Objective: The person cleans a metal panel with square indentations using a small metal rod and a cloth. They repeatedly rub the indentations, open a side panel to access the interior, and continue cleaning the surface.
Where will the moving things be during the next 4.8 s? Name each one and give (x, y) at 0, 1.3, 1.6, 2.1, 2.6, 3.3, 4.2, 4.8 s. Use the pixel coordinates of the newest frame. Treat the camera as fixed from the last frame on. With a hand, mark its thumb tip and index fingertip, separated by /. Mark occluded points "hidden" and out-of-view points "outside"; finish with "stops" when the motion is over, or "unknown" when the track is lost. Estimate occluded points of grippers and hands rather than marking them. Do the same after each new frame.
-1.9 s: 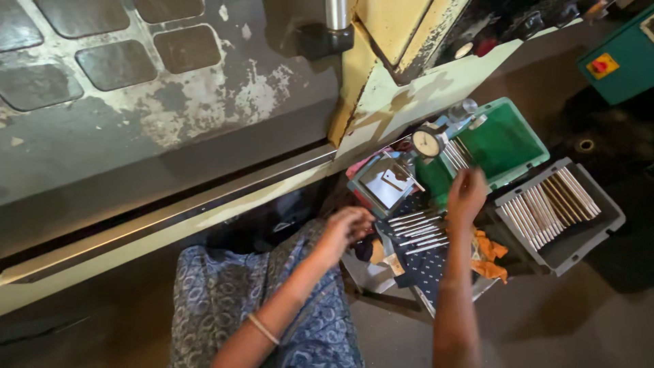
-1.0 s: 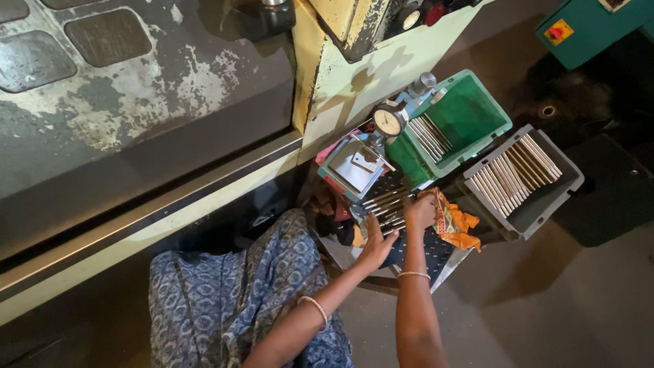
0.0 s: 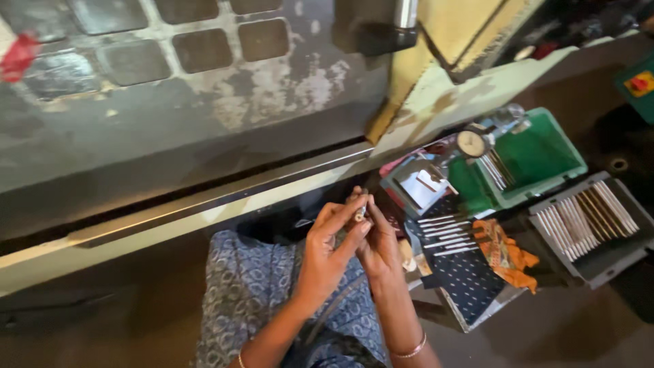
steel rod: (361, 211) (248, 19) (227, 7) (223, 4) (220, 22) (245, 53) (213, 65) (216, 59)
left hand: (365, 227)/(364, 199) (172, 24)/outside (172, 10)/outside (168, 7)/outside (172, 12)/outside (192, 51)/(183, 24) (173, 35)/(156, 10) (180, 44)/(169, 17)
right hand: (375, 200)/(363, 191) (230, 8)/outside outside outside (200, 17)/outside (230, 33)/(241, 32) (188, 49)/(223, 54) (188, 40)/(216, 47)

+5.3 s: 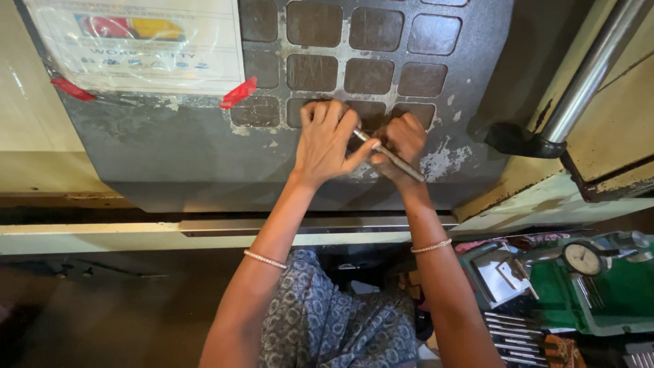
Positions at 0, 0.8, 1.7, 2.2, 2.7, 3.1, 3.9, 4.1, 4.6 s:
steel rod: (388, 154) (419, 136) (407, 137) (425, 114) (406, 121) (399, 136) (372, 155) stops
left hand: (375, 142)/(351, 125) (366, 137)/(374, 120) (365, 125)/(359, 109) (354, 110)/(346, 77) (368, 109)/(339, 66) (361, 114)/(354, 79) (359, 123)/(359, 104) (361, 121)/(352, 111) (354, 123)/(352, 110)
right hand: (369, 158)/(387, 143) (422, 112)/(400, 126) (412, 117)/(386, 116) (420, 100)/(424, 82) (387, 110)/(402, 91) (390, 123)/(395, 111) (353, 153)/(374, 145) (354, 155)/(374, 140) (358, 149)/(370, 135)

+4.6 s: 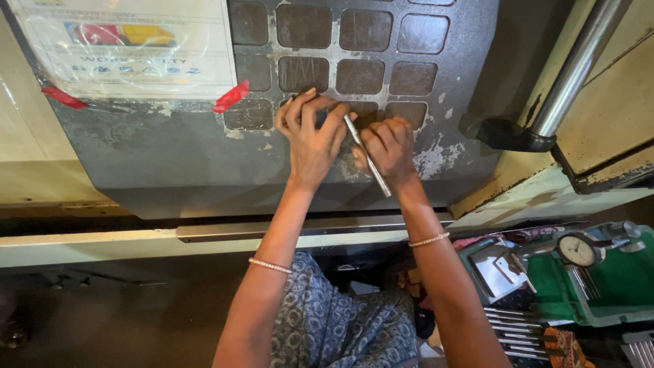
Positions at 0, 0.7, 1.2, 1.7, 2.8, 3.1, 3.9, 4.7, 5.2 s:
steel rod: (367, 155) (368, 150) (395, 138) (392, 134) (383, 153) (384, 153) (420, 139) (444, 133) (449, 173)
left hand: (348, 121)/(345, 108) (350, 126)/(357, 111) (355, 126)/(353, 113) (352, 124)/(351, 111) (357, 124)/(356, 110) (361, 123)/(356, 108) (354, 118)/(335, 93) (341, 117)/(342, 78) (349, 121)/(356, 85)
right hand: (352, 147)/(364, 133) (356, 141)/(367, 128) (413, 143)/(397, 114) (383, 139)/(387, 110) (372, 140)/(374, 132) (375, 139)/(375, 131) (442, 130)/(414, 109) (467, 121)/(442, 104) (463, 159)/(443, 146)

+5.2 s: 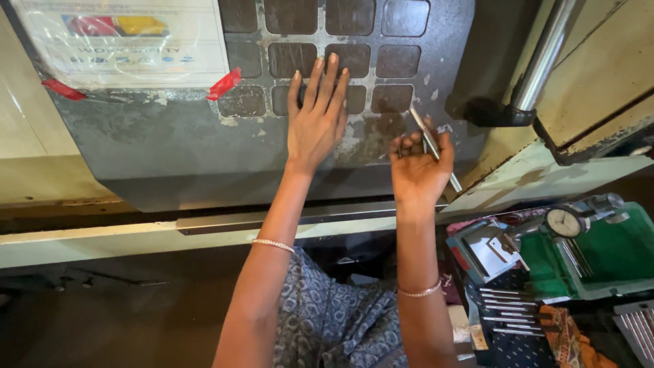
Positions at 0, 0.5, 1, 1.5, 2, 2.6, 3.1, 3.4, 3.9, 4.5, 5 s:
steel rod: (435, 149) (420, 198) (410, 198) (405, 194) (416, 203) (437, 212) (428, 210) (426, 208) (419, 206) (427, 214) (488, 246)
left hand: (339, 104)/(344, 69) (342, 102)/(345, 70) (341, 102)/(344, 69) (341, 103)/(345, 69) (341, 105)/(343, 71) (346, 106)/(346, 74) (346, 105)/(347, 75) (346, 104)/(346, 75) (344, 105)/(346, 73) (342, 113)/(351, 78) (507, 72)/(491, 53)
right hand: (448, 136)/(429, 124) (428, 185)/(415, 172) (417, 186)/(405, 173) (412, 181)/(399, 170) (425, 189)/(411, 187) (448, 201)/(432, 203) (438, 199)/(423, 201) (435, 196)/(420, 200) (429, 194)/(414, 197) (436, 203)/(421, 206) (498, 232)/(483, 236)

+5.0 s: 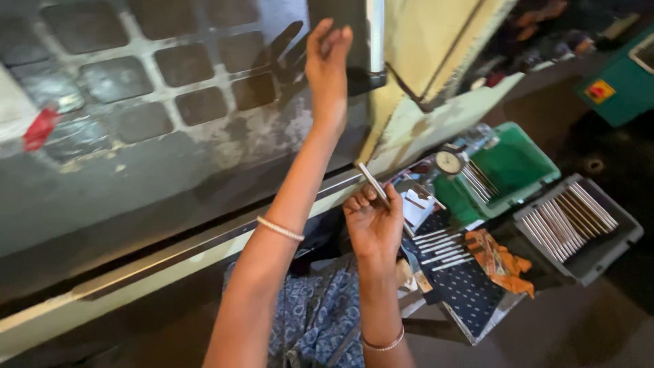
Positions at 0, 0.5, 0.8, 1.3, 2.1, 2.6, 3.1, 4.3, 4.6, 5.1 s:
steel rod: (386, 200) (405, 205) (401, 205) (395, 205) stops
left hand: (348, 36)/(333, 20) (391, 30)/(375, 20) (390, 32)/(374, 24) (388, 38)/(372, 29) stops
right hand: (392, 185)/(380, 193) (411, 191)/(401, 197) (408, 193)/(397, 201) (400, 189)/(391, 197) stops

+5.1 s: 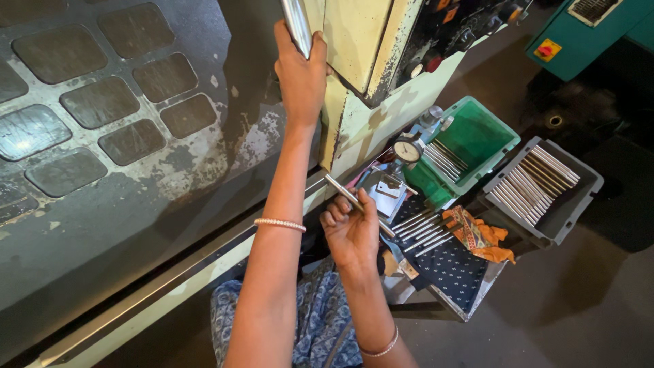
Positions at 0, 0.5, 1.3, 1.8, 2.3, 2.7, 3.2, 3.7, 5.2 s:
steel rod: (359, 205) (359, 205) (347, 207) (259, 199) (134, 173) (45, 128) (57, 101) (20, 107) outside
grey sliding machine door with window grid and handle: (87, 151) (87, 151) (14, 202) outside outside outside outside outside outside
machined steel rod: hidden hidden hidden hidden (11, 117) (11, 117) (26, 119) (33, 143) (41, 104)
left hand: (317, 35)/(301, 26) (318, 34)/(302, 28) (248, 58)/(223, 49) (14, 128)/outside outside outside outside outside outside
right hand: (364, 190)/(354, 196) (365, 190)/(354, 194) (354, 190)/(338, 193) (268, 178)/(243, 189) (135, 135)/(122, 169) (3, 92)/(16, 113) (41, 56)/(42, 78) outside outside/(1, 89)

